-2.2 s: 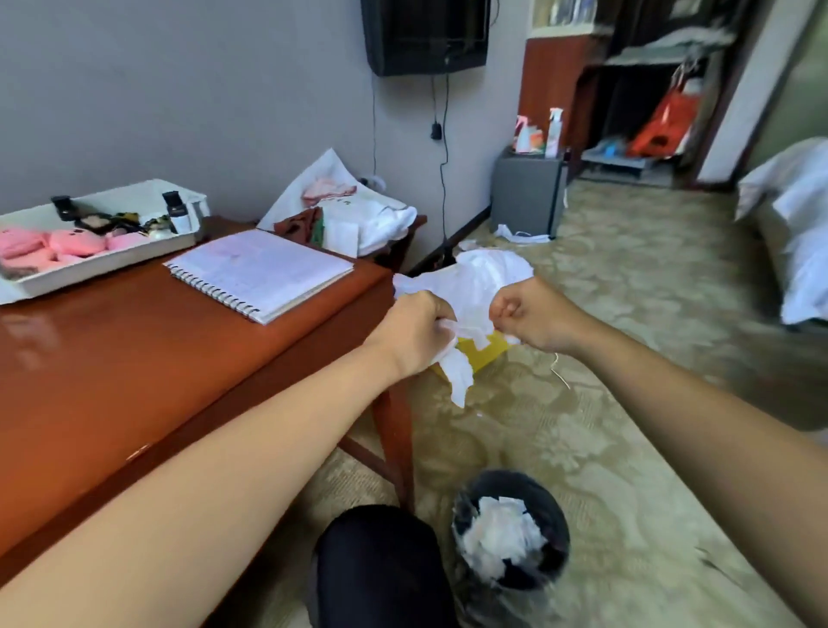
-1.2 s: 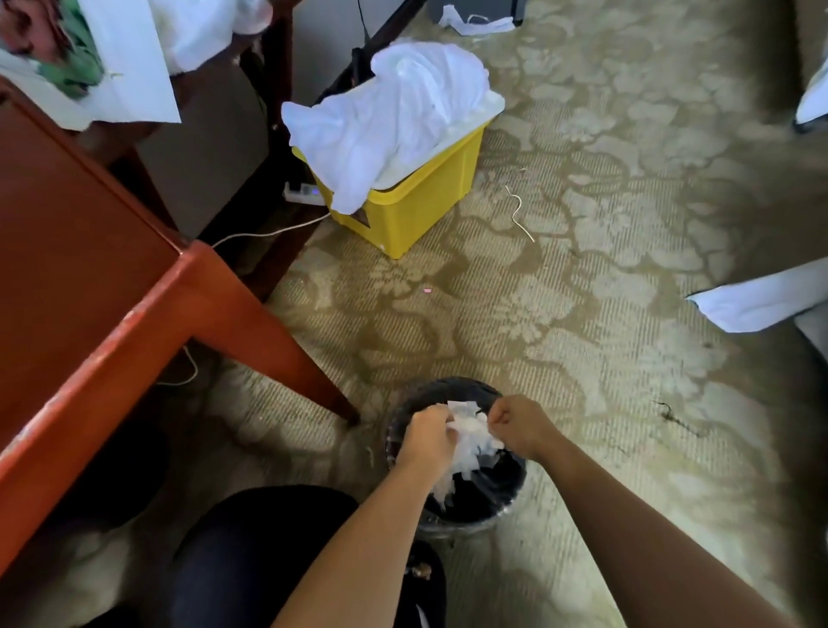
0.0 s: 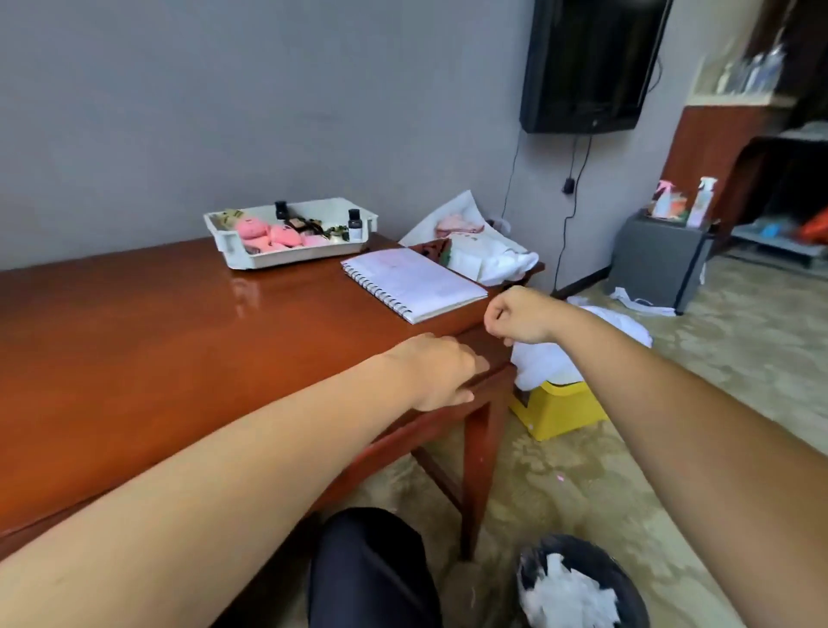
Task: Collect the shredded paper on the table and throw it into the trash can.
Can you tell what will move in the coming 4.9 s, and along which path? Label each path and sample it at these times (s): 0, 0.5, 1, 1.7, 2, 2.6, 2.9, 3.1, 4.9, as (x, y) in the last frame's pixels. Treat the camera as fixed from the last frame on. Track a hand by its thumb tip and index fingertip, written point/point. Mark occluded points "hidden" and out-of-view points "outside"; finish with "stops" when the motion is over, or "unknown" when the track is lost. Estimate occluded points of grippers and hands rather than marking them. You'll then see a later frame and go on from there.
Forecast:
left hand: (475, 388)/(482, 363) (152, 369)/(180, 318) outside outside outside outside outside outside outside
right hand: (495, 326)/(500, 337) (202, 282)/(201, 295) outside outside outside outside outside outside unknown

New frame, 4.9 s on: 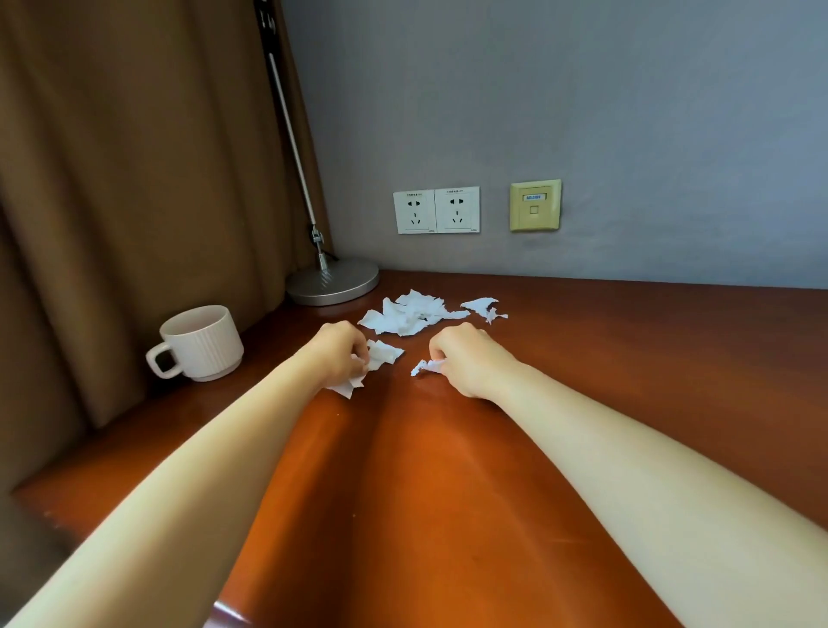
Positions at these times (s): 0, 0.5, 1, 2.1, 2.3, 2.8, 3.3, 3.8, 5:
bunch of small white paper scraps: (366, 361) (471, 343) outside hidden hidden hidden hidden hidden hidden
bunch of small white paper scraps: hidden (570, 333) outside hidden hidden hidden hidden hidden hidden
rectangular white paper scrap: hidden (447, 364) (356, 396) stops
left hand: (367, 362)/(367, 365) (470, 325)/(472, 322) outside unknown

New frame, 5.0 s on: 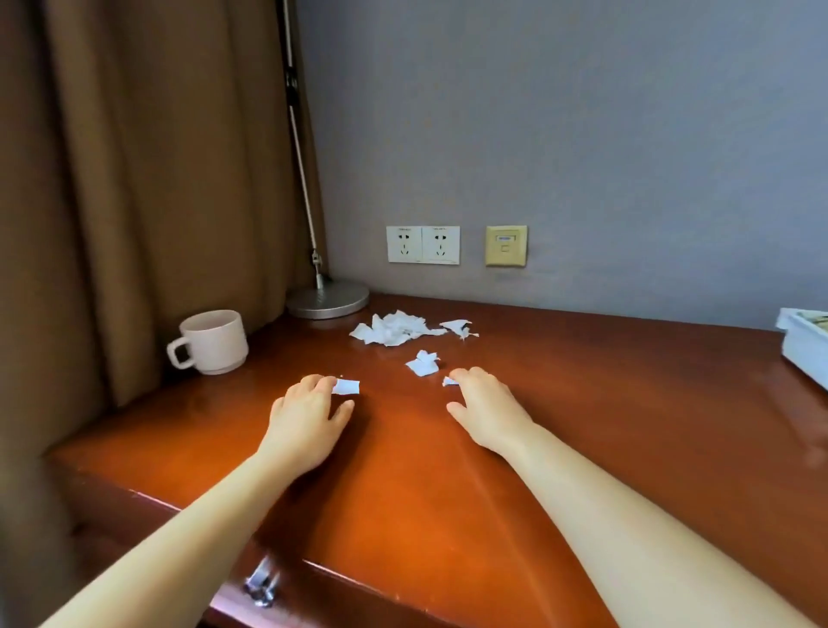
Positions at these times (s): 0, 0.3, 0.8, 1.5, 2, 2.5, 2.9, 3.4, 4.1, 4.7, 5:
large bunch of white paper scraps: (395, 329) (395, 329) (395, 329) (406, 322) (414, 326) (406, 331) (402, 328) (404, 328) (420, 325) (649, 331) outside
bunch of white paper scraps: (423, 364) (423, 364) (414, 362) (446, 327) (433, 332) (435, 332) (435, 331) (439, 324) (497, 331) (704, 361) outside
rectangular white paper scrap: (345, 386) (349, 385) (346, 377) hidden hidden hidden hidden hidden hidden hidden (502, 431)
left hand: (352, 398)/(336, 373) (350, 367)/(340, 358) (355, 373)/(344, 372) (418, 333)/(393, 307) (414, 334)/(410, 322) (410, 338)/(390, 325) (409, 332)/(380, 323) (393, 333)/(387, 333) (413, 318)/(404, 335) (636, 338)/(616, 343) outside
right hand: (447, 397)/(449, 364) (445, 367)/(446, 364) (419, 361)/(411, 351) (440, 329)/(454, 303) (420, 335)/(429, 316) (434, 331)/(439, 316) (435, 330)/(444, 316) (451, 318)/(454, 317) (521, 325)/(514, 337) (741, 355)/(732, 369) outside

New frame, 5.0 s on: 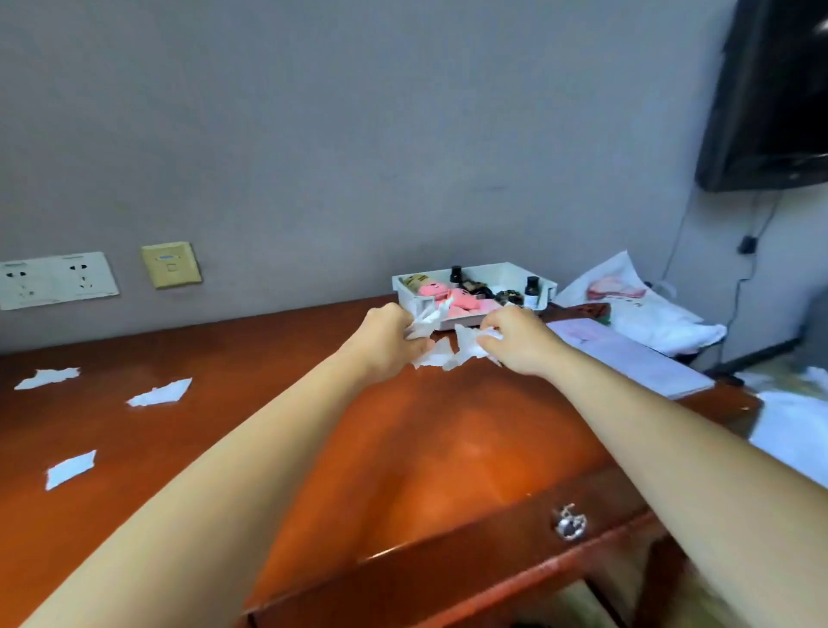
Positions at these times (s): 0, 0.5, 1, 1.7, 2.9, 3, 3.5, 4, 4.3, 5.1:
large bunch of white paper scraps: (430, 330) (732, 409) outside outside hidden hidden hidden hidden hidden hidden
bunch of white paper scraps: (474, 343) (783, 423) outside outside hidden hidden hidden hidden hidden hidden
left hand: (427, 338)/(400, 346) (721, 410)/(695, 409) outside outside (708, 522)/(670, 506) (665, 483)/(630, 469) (314, 435)/(301, 421) (79, 494)/(37, 455) (59, 467)/(47, 443) (89, 443)/(79, 447)
right hand: (480, 333)/(481, 337) (804, 419)/(818, 440) outside outside (711, 463)/(707, 484) (662, 431)/(655, 445) (391, 400)/(392, 409) (185, 437)/(182, 423) (160, 404)/(167, 374) (156, 382)/(154, 383)

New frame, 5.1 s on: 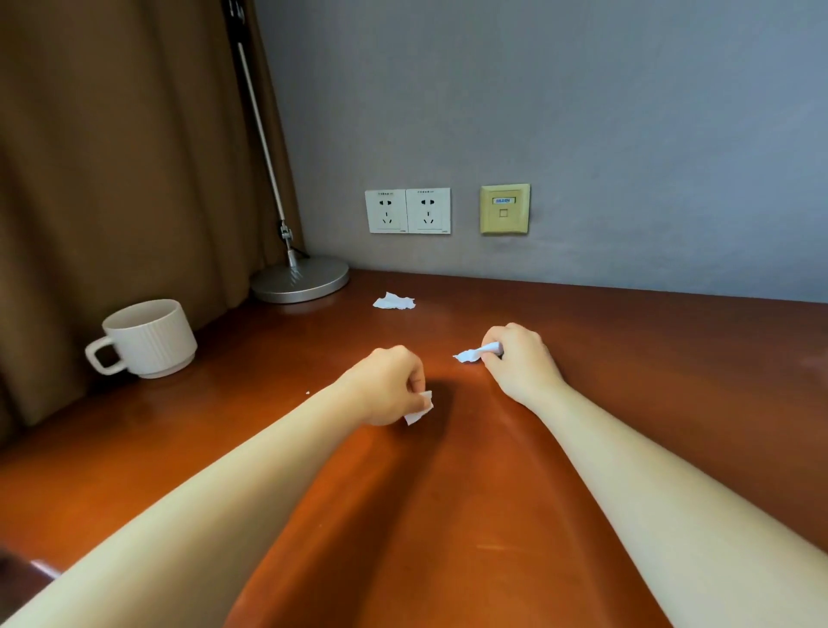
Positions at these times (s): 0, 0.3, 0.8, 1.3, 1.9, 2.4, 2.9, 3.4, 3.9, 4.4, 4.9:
rectangular white paper scrap: (419, 407) (382, 337) (385, 308) (388, 308) (379, 336) (382, 321) (386, 311) (406, 330) (666, 475) outside hidden
triangular white paper scrap: (476, 352) (436, 329) (418, 305) (415, 312) (425, 316) (426, 316) (426, 316) (471, 362) (745, 472) outside hidden
ragged white paper scrap: (395, 302) (395, 302) (393, 299) (399, 301) (396, 312) (399, 311) (398, 305) (423, 324) (703, 483) hidden hidden
left hand: (432, 395)/(423, 395) (387, 322)/(379, 324) (397, 301)/(390, 278) (394, 303)/(388, 298) (376, 320)/(386, 301) (393, 316)/(392, 308) (389, 308)/(385, 311) (414, 331)/(409, 341) (671, 471)/(672, 477) outside unknown
right hand: (487, 344)/(482, 344) (444, 322)/(439, 325) (421, 299)/(416, 283) (425, 303)/(419, 307) (438, 307)/(432, 313) (441, 305)/(434, 312) (443, 307)/(433, 312) (492, 352)/(486, 363) (818, 479)/(798, 494) unknown

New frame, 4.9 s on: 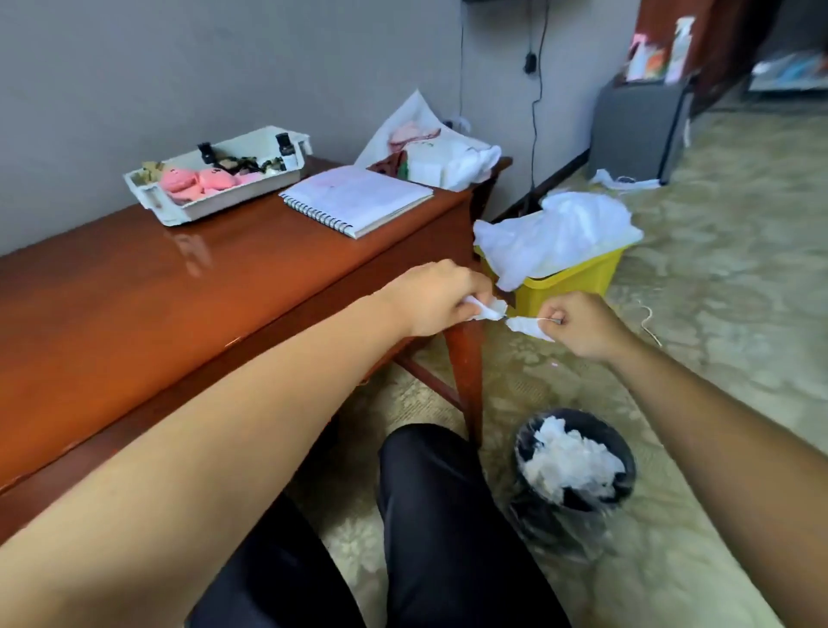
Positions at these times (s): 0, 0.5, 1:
rectangular white paper scrap: (479, 308) (569, 388) (571, 434)
triangular white paper scrap: (529, 326) (593, 411) (582, 448)
ragged white paper scrap: (493, 308) (581, 393) (574, 437)
left hand: (476, 306)/(477, 310) (571, 387)/(570, 391) (565, 427)/(563, 433)
right hand: (546, 324)/(542, 334) (610, 413)/(602, 419) (593, 449)/(592, 456)

